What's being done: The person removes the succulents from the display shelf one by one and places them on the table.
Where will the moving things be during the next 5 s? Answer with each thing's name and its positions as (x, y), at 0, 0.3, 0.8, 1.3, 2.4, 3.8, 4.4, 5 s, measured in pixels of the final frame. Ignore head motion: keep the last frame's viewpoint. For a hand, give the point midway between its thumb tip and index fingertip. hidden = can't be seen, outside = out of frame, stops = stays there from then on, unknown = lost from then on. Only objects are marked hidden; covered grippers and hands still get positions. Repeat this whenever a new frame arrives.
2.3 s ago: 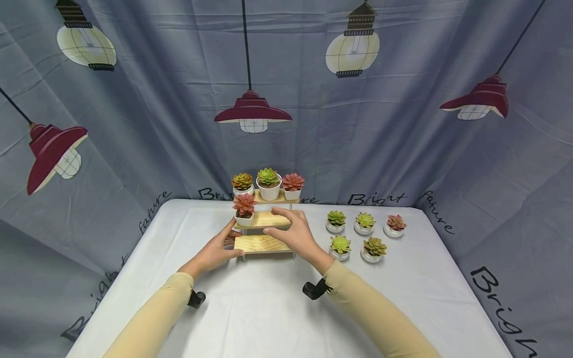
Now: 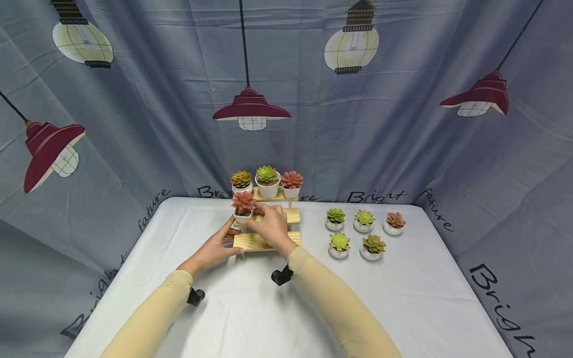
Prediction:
red succulent in square white pot: (243, 208) (243, 207) (243, 209) (246, 212) (289, 215) (371, 215) (400, 222) (405, 238)
right hand: (253, 212) (253, 213) (253, 213) (256, 216) (299, 221) (384, 220) (411, 227) (417, 244)

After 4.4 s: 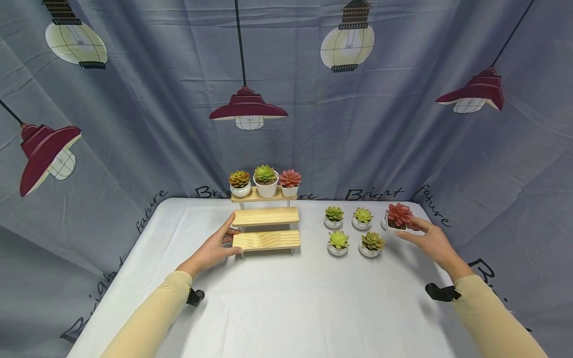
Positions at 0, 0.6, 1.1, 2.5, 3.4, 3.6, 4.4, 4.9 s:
red succulent in square white pot: (398, 219) (403, 235) (402, 240) stops
right hand: (409, 224) (416, 240) (415, 245) (419, 248) (433, 218) (424, 212) (361, 201) (335, 200)

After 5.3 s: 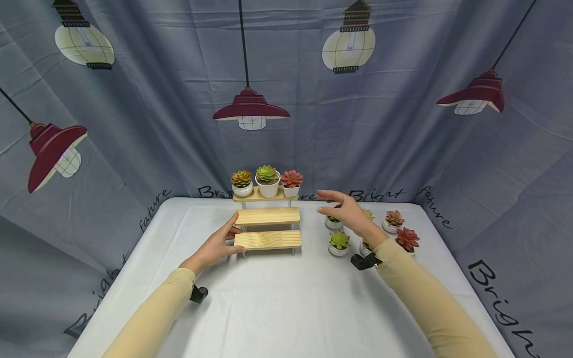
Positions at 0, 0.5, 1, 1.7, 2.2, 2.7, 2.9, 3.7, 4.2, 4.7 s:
pink-red rosette succulent in small white pot: (292, 183) (292, 183) (292, 183) (292, 183) (291, 183) (291, 183) (292, 183) (295, 182) (302, 185) (316, 194)
right hand: (323, 200) (312, 194) (306, 188) (301, 186) (301, 186) (299, 186) (299, 186) (304, 184) (310, 187) (326, 197)

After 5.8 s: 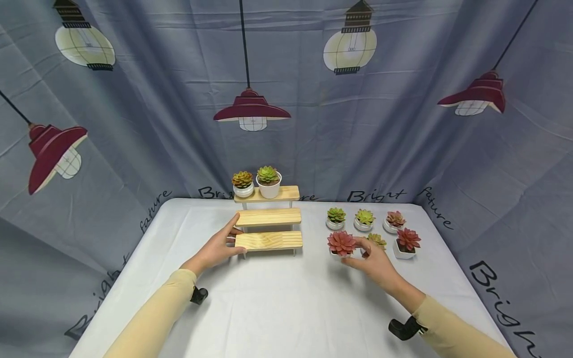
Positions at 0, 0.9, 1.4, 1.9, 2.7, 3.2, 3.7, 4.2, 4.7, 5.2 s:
pink-red rosette succulent in small white pot: (341, 246) (343, 271) (344, 274) stops
right hand: (349, 250) (352, 275) (351, 278) (352, 279) (352, 279) (352, 280) (361, 279) (378, 261) (367, 227) (336, 196)

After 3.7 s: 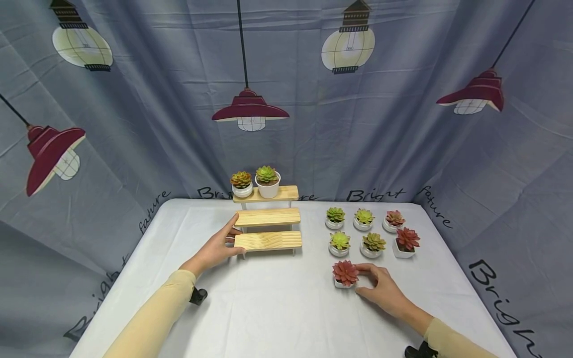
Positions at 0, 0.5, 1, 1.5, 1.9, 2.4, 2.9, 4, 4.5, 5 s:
green succulent in large round white pot: (267, 182) (267, 182) (267, 182) (267, 182) (267, 182) (267, 182) (267, 182) (267, 181) (271, 180) (285, 177)
right hand: (361, 279) (377, 260) (366, 227) (335, 196) (311, 186) (297, 183) (288, 182) (275, 186) (277, 184) (294, 181)

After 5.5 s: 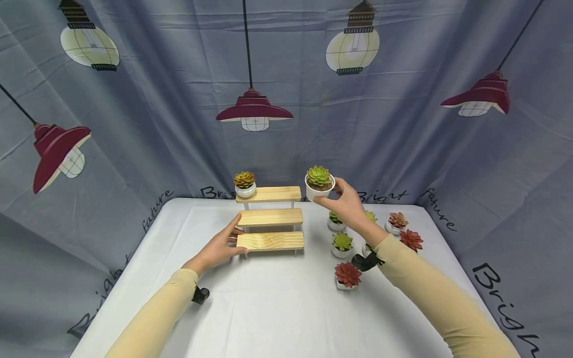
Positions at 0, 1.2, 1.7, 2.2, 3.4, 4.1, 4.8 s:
green succulent in large round white pot: (319, 184) (374, 234) (386, 257) (386, 273) stops
right hand: (326, 189) (382, 236) (393, 263) (393, 278) (393, 285) (393, 284) (418, 266)

